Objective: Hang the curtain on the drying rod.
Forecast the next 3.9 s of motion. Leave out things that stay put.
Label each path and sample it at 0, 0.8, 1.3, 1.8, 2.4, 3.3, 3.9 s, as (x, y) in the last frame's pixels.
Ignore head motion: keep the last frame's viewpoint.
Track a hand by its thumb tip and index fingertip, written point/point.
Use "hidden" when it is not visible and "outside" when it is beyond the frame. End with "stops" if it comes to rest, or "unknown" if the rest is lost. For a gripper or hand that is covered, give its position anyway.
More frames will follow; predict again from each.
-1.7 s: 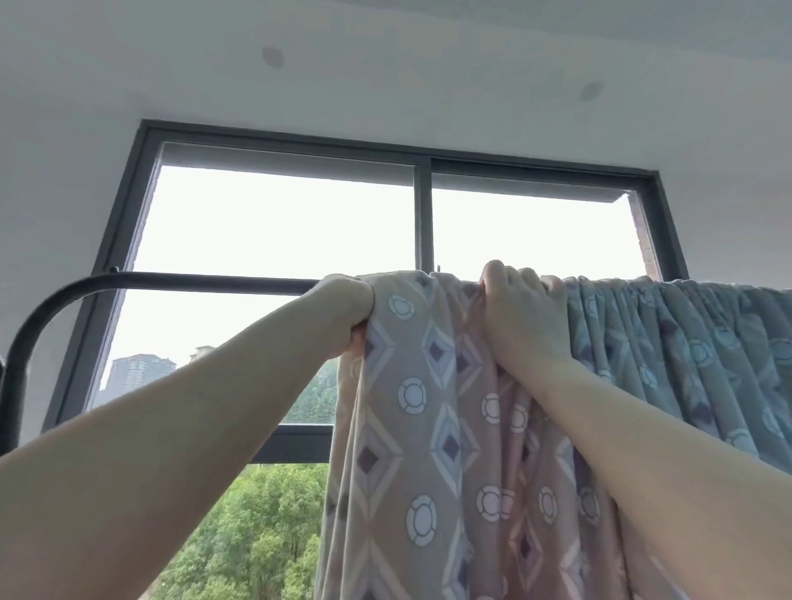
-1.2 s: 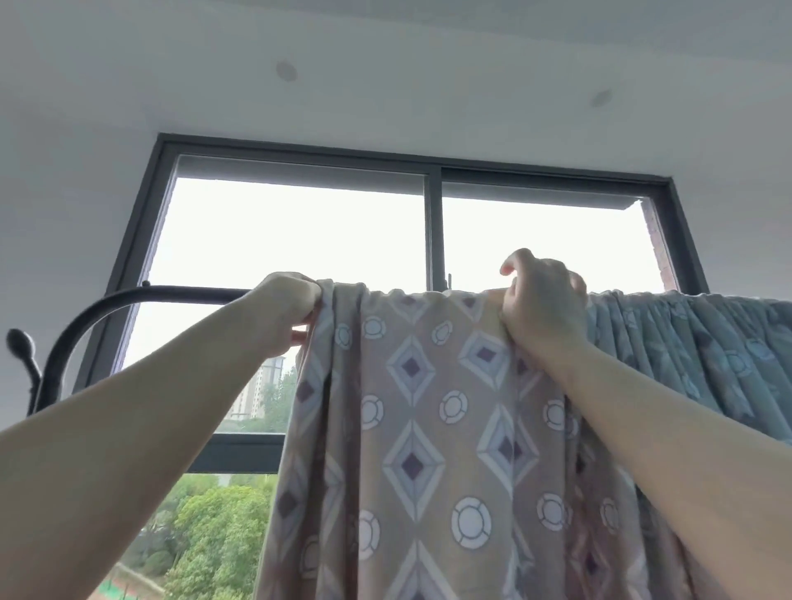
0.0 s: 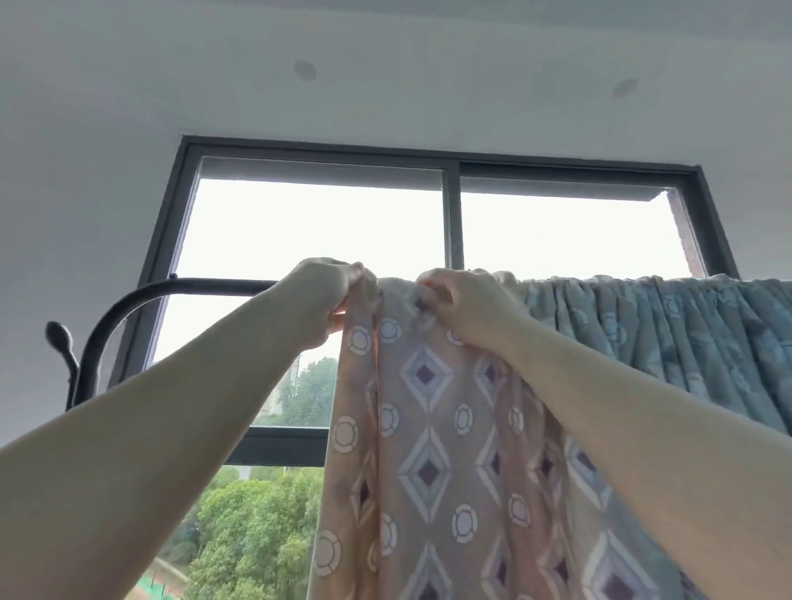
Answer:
beige diamond-patterned curtain: (532, 458) (529, 444) (565, 443) (487, 426) (401, 426) (391, 415) (504, 441)
left hand: (360, 266)/(372, 276) (398, 305)/(400, 318) unknown
right hand: (414, 286)/(416, 283) (514, 245)/(503, 258) (504, 239)/(493, 252) (438, 270)/(429, 276) (368, 267)/(362, 270) (399, 257)/(394, 287) (580, 277)/(565, 259)

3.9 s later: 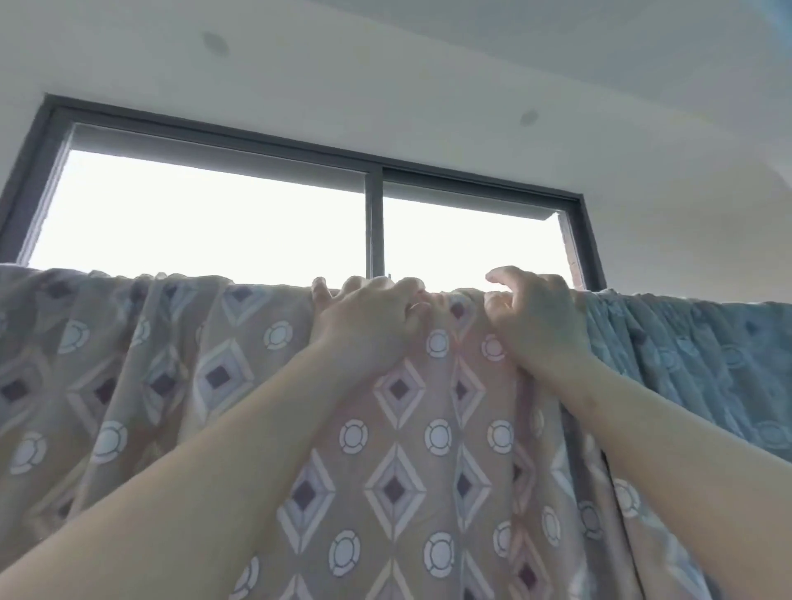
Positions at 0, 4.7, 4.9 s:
beige diamond-patterned curtain: (421, 458) outside outside
right hand: (494, 291)/(481, 273) outside outside

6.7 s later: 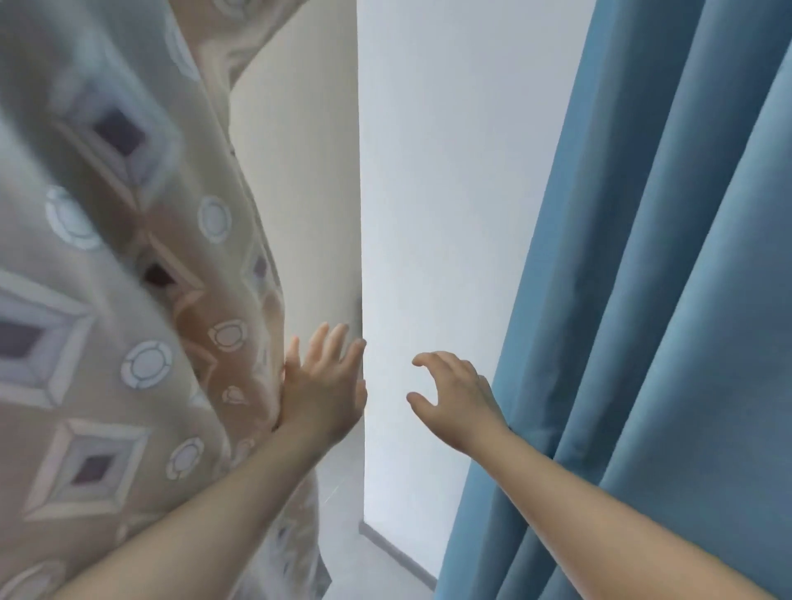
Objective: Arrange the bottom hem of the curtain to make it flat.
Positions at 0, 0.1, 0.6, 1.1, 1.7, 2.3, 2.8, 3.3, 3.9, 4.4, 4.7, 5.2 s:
left hand: (351, 396)/(353, 350) (338, 421)/(341, 377) (316, 428)/(315, 394) (291, 371)/(282, 351) (221, 377)/(201, 370) (107, 430)/(75, 436) (46, 442)/(8, 462) outside outside outside outside unknown
right hand: (409, 383)/(409, 350) (407, 397)/(405, 367) (373, 394)/(371, 375) (333, 363)/(329, 351) (258, 364)/(250, 359) (152, 396)/(139, 398) (61, 404)/(35, 418) outside outside outside outside unknown

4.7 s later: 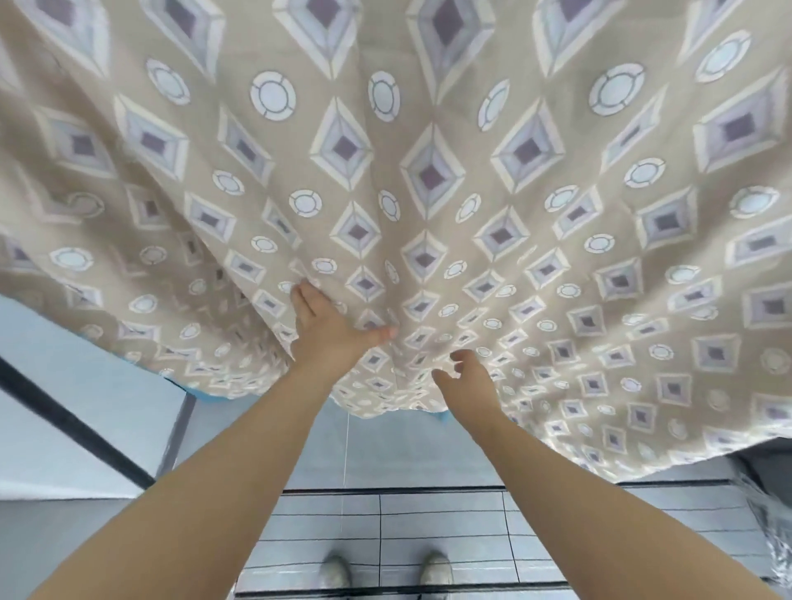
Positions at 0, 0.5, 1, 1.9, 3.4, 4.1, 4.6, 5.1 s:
beige diamond-patterned curtain: (402, 210) (425, 185) (453, 199) (498, 176) (441, 278) (480, 293) (493, 284) (478, 284)
left hand: (397, 327)/(298, 281) (413, 214)/(398, 216) (385, 215)/(378, 224) (472, 130)/(449, 60) (337, 315)/(338, 333) (363, 436)/(388, 405) (414, 456)/(400, 391) (430, 452)/(420, 434)
right hand: (435, 368)/(448, 353) (446, 332)/(459, 312) (501, 347)/(512, 332) (529, 295)/(544, 328) (573, 337)/(569, 371) (540, 434)/(523, 410) (547, 418)/(528, 380) (549, 476)/(539, 476)

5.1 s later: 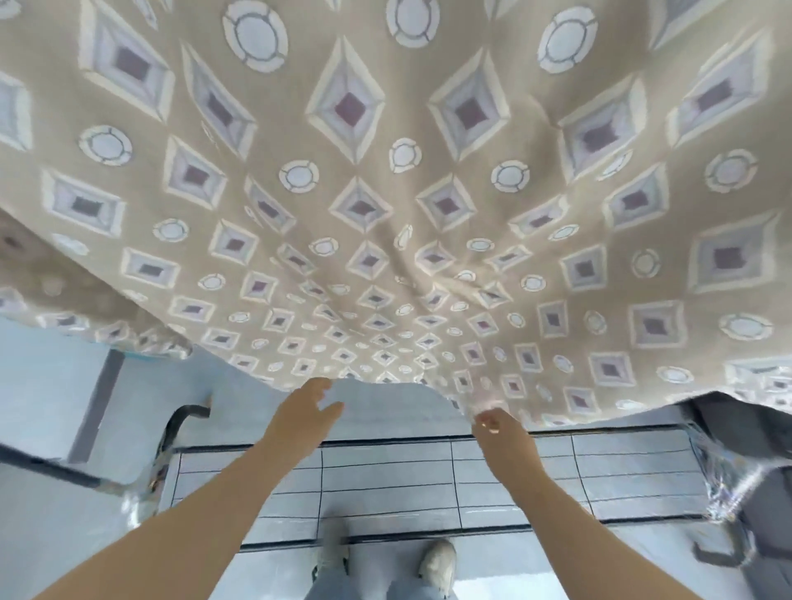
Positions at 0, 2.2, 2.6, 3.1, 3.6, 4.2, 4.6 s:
beige diamond-patterned curtain: (402, 198) (372, 313) (373, 327) (379, 363) (383, 358) (371, 349) (367, 328)
left hand: (339, 400)/(333, 379) (327, 365)/(340, 362) (322, 406)/(325, 401) (336, 451)/(314, 439) (301, 421)/(306, 407) (287, 406)/(293, 408) (315, 411)/(322, 410)
right hand: (475, 424)/(465, 424) (455, 380)/(453, 364) (441, 411)/(440, 413) (456, 483)/(465, 449) (485, 441)/(472, 438) (475, 439)/(471, 419) (475, 425)/(469, 424)

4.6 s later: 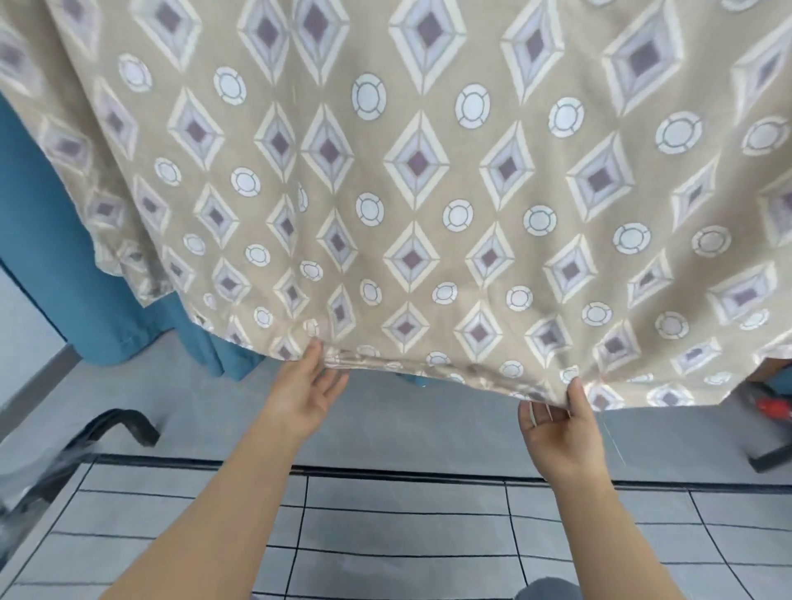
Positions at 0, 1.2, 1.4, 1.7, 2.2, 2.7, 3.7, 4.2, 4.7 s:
beige diamond-patterned curtain: (415, 186) (536, 177) (548, 173) (580, 153) (588, 154) (638, 169) (606, 185) (619, 179) (590, 170)
left hand: (322, 337)/(331, 336) (387, 289)/(405, 297) (546, 376)/(570, 377) (507, 330)/(509, 320) (433, 283)/(447, 279) (478, 311)/(483, 306) (445, 291)/(433, 284) (438, 251)/(463, 246) (446, 302)/(446, 297)
right hand: (567, 373)/(558, 368) (697, 363)/(671, 338) (591, 390)/(577, 368) outside/(762, 324) (756, 383)/(723, 366) (693, 416)/(700, 417) (704, 421)/(671, 404) outside (736, 437)/(722, 420)

